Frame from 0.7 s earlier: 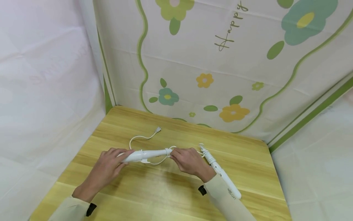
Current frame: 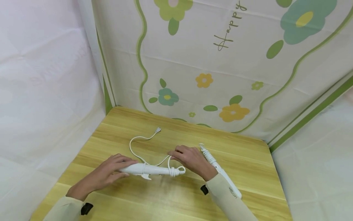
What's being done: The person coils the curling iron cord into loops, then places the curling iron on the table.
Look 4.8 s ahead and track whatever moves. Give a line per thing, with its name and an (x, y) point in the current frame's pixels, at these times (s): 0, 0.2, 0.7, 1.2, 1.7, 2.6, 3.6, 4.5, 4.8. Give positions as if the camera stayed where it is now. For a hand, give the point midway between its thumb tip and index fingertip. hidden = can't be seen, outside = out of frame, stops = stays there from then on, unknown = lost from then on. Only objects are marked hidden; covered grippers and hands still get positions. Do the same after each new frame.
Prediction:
white curling iron with cord: (150, 169) (150, 165) (148, 157) (145, 145) (144, 150) (152, 165) (152, 152) (151, 163) (152, 167)
left hand: (131, 170) (132, 168) (131, 161) (129, 151) (128, 155) (132, 167) (133, 158) (135, 164) (134, 167)

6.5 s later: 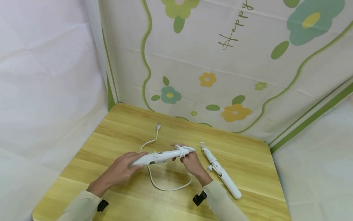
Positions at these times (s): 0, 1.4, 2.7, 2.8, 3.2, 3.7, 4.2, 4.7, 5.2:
white curling iron with cord: (160, 157) (165, 155) (157, 148) (155, 149) (154, 163) (152, 167) (155, 154) (162, 140) (160, 135)
left hand: (145, 160) (153, 162) (141, 157) (139, 157) (138, 164) (135, 168) (139, 157) (146, 144) (144, 140)
right hand: (173, 150) (176, 152) (170, 157) (172, 160) (172, 163) (170, 160) (175, 154) (178, 149) (180, 153)

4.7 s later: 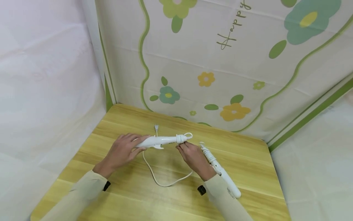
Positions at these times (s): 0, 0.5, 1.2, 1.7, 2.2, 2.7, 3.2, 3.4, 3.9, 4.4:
white curling iron with cord: (161, 141) (158, 135) (159, 160) (160, 163) (158, 151) (156, 149) (157, 161) (158, 168) (159, 170) (153, 150)
left hand: (145, 144) (143, 141) (144, 161) (145, 165) (145, 157) (142, 155) (144, 164) (145, 170) (145, 172) (140, 157)
right hand: (177, 149) (179, 153) (176, 152) (174, 156) (175, 158) (177, 162) (174, 158) (173, 160) (174, 158) (174, 162)

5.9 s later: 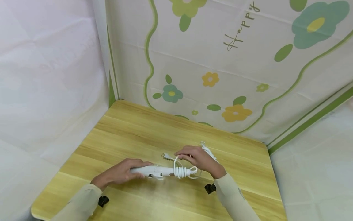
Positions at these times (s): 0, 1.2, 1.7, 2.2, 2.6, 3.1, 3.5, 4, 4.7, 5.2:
white curling iron with cord: (163, 171) (158, 146) (159, 146) (161, 158) (163, 166) (164, 172) (167, 163) (165, 151) (155, 143) (159, 159)
left hand: (148, 171) (145, 152) (146, 152) (149, 163) (149, 169) (149, 174) (152, 166) (152, 157) (142, 150) (148, 162)

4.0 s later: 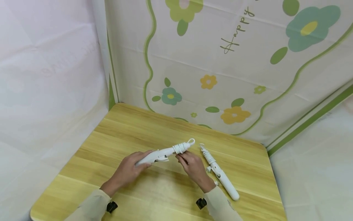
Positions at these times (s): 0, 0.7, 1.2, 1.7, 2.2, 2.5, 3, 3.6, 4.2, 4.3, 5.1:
white curling iron with cord: (164, 153) (154, 144) (158, 160) (163, 174) (164, 168) (163, 161) (159, 148) (161, 154) (163, 176) (164, 180) (165, 164)
left hand: (151, 159) (141, 151) (147, 164) (149, 175) (149, 171) (148, 164) (145, 155) (146, 160) (149, 176) (150, 179) (150, 168)
right hand: (176, 159) (175, 163) (175, 155) (176, 161) (173, 163) (174, 166) (172, 164) (174, 160) (173, 168) (173, 170) (176, 170)

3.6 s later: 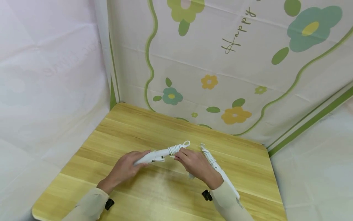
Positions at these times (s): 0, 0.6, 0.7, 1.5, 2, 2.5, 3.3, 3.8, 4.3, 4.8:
white curling iron with cord: (162, 153) (163, 176) (164, 179) (166, 164) (162, 154) (164, 162) (165, 178) (166, 187) (167, 183) (168, 167)
left hand: (147, 160) (150, 176) (151, 179) (151, 167) (149, 160) (152, 165) (151, 178) (152, 185) (152, 182) (154, 170)
right hand: (174, 160) (173, 168) (174, 169) (176, 170) (175, 168) (175, 168) (172, 175) (173, 182) (171, 177) (173, 167)

